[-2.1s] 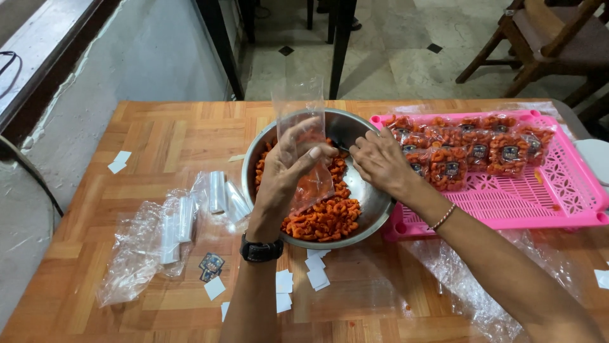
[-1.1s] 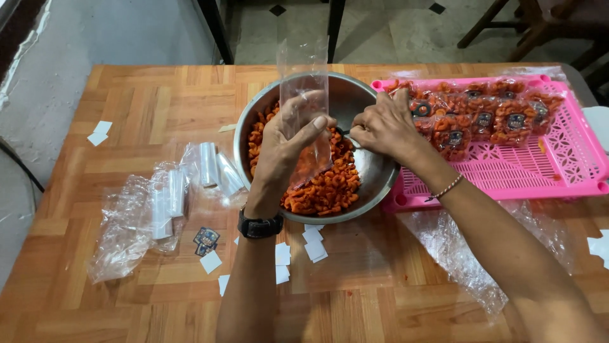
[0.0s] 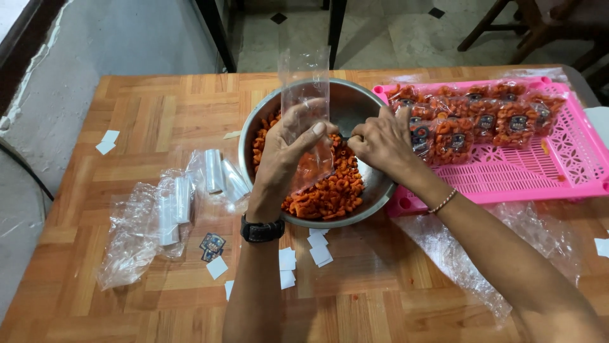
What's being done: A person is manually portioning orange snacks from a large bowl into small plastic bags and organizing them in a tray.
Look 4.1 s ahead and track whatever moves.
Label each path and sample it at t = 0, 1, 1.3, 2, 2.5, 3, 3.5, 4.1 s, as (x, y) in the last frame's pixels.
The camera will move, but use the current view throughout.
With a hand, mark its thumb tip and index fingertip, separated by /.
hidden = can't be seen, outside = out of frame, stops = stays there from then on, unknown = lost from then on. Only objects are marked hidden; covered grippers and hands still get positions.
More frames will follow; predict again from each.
clear plastic snack bag: (307, 116) (305, 115) (301, 115) (282, 109) (283, 107) (287, 115) (307, 123) (328, 123)
black measuring scoop: (345, 139) (349, 142) (345, 141) (343, 142) (337, 145) (339, 138) (397, 69) (383, 87)
left hand: (324, 128)/(322, 99) (319, 125)/(322, 97) (316, 123)/(319, 96) (293, 114)/(298, 91) (293, 112)/(299, 91) (298, 128)/(304, 98) (316, 141)/(325, 122) (334, 155)/(340, 132)
right hand: (359, 139)/(357, 143) (363, 140)/(364, 147) (359, 140)/(357, 150) (358, 139)/(359, 150) (350, 143)/(355, 158) (345, 137)/(344, 152) (439, 73)/(419, 79) (420, 78)/(407, 89)

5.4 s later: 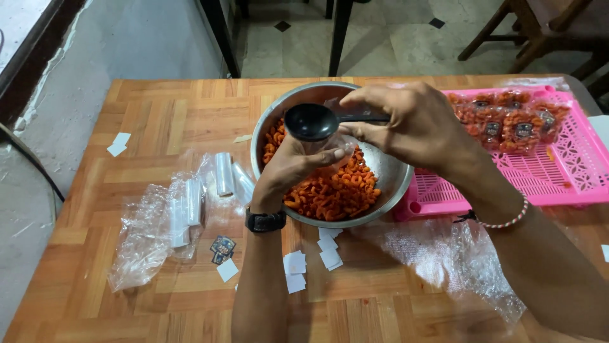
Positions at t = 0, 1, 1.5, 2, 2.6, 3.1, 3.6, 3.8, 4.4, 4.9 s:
clear plastic snack bag: (328, 148) (350, 115) (321, 78) (314, 79) (315, 86) (315, 86) (318, 85) (319, 83) (324, 74) (350, 95)
black measuring scoop: (341, 120) (378, 43) (388, 122) (350, 126) (347, 136) (352, 145) (354, 151) (354, 151) (372, 137) (461, 63)
left hand: (345, 154)/(349, 141) (343, 159)/(350, 138) (326, 132)/(327, 113) (330, 131)/(330, 109) (331, 131)/(332, 111) (333, 130)/(334, 110) (333, 129)/(335, 110) (333, 129)/(335, 109) (333, 126)/(333, 110) (340, 146)/(345, 127)
right hand: (345, 132)/(341, 106) (369, 86)/(384, 87) (399, 121)/(436, 146) (359, 135)/(362, 128) (347, 133)/(357, 131) (355, 143)/(372, 146) (355, 147)/(380, 159) (356, 146)/(369, 158) (386, 132)/(392, 146) (483, 56)/(479, 70)

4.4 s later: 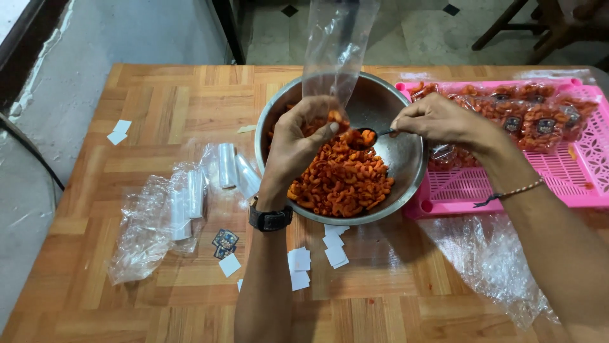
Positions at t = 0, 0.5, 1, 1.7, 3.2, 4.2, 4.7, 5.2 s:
clear plastic snack bag: (335, 65) (362, 88) (373, 100) (358, 90) (353, 110) (344, 88) (334, 86) (333, 84)
black measuring scoop: (383, 133) (484, 55) (449, 41) outside (428, 72) (408, 162) (387, 174) (384, 154)
left hand: (343, 122)/(344, 105) (349, 143)/(355, 123) (352, 152)/(364, 127) (355, 151)/(360, 136) (360, 148)/(362, 135) (354, 138)/(355, 123) (355, 135)/(355, 117) (353, 131)/(352, 116)
right hand: (397, 128)/(404, 144) (510, 47)/(504, 63) (477, 28)/(474, 38) (451, 11)/outside (400, 93)/(398, 65) (411, 163)/(418, 150) (384, 167)/(395, 163) (395, 152)/(401, 151)

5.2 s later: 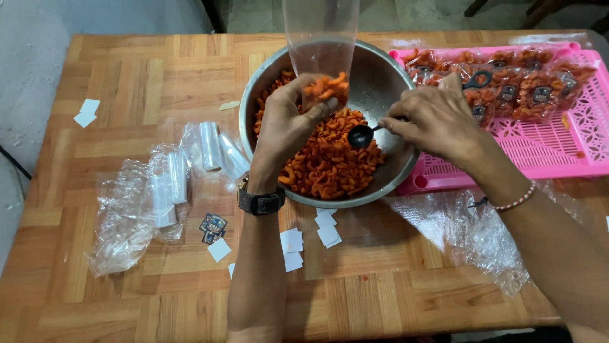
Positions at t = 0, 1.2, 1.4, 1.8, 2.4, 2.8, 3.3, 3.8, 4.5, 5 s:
clear plastic snack bag: (322, 50) (328, 47) (328, 46) (326, 46) (315, 33) (342, 58) (357, 66) (355, 65) (357, 70) (340, 46)
black measuring scoop: (377, 128) (360, 127) (360, 124) (352, 128) (363, 121) (425, 80) hidden hidden (397, 26) (404, 75)
left hand: (344, 103)/(344, 86) (344, 99)/(341, 93) (343, 99)/(343, 91) (342, 99)/(341, 89) (335, 95)/(331, 85) (336, 109)/(337, 96) (347, 125)/(345, 110) (350, 126)/(353, 104) (353, 130)/(352, 106) (349, 112)/(352, 91)
right hand: (389, 126)/(395, 124) (363, 122)/(374, 134) (365, 115)/(371, 127) (354, 121)/(360, 131) (367, 115)/(368, 125) (449, 78)/(444, 81) unknown

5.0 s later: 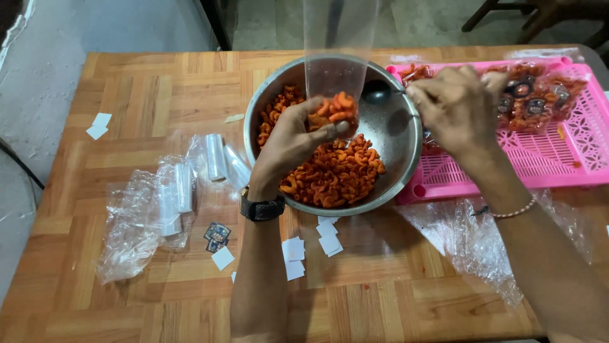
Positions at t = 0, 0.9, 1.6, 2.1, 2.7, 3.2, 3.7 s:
clear plastic snack bag: (336, 67) (328, 63) (333, 68) (328, 68) (326, 65) (326, 61) (320, 59)
black measuring scoop: (398, 91) (350, 126) (356, 135) (354, 137) (355, 144) (358, 154) (357, 150)
left hand: (345, 127)/(348, 108) (342, 118)/(341, 97) (344, 121)/(342, 100) (341, 116)/(336, 97) (337, 115)/(337, 98) (336, 115)/(335, 97) (335, 111)/(333, 92)
right hand: (413, 86)/(420, 93) (353, 121)/(365, 122) (351, 130)/(374, 139) (350, 131)/(377, 140) (351, 137)/(369, 146) (356, 152)/(361, 149) (358, 140)/(352, 144)

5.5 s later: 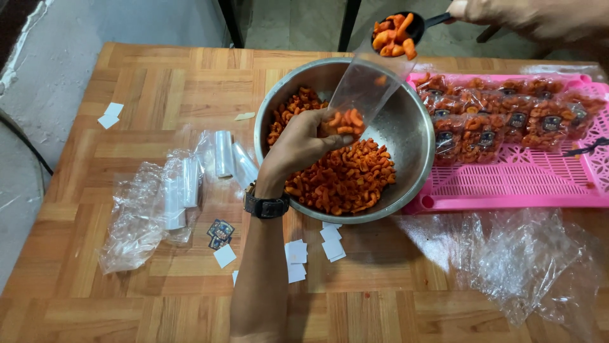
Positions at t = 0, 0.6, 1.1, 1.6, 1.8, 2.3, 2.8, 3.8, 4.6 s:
clear plastic snack bag: (366, 91) (350, 87) (338, 68) (330, 68) (327, 66) (331, 67) (332, 68) (337, 67) (340, 67)
black measuring scoop: (428, 22) (376, 53) (381, 94) (384, 118) (367, 110) (360, 124) (358, 135) (365, 138) (429, 87)
left hand: (353, 137)/(355, 121) (354, 141)/(357, 124) (348, 130)/(351, 115) (349, 118)/(349, 101) (346, 117)/(346, 106) (347, 115)/(345, 104) (344, 115)/(343, 103) (341, 112)/(339, 91) (339, 114)/(343, 92)
right hand: outside/(532, 18) (387, 32)/(417, 40) unknown

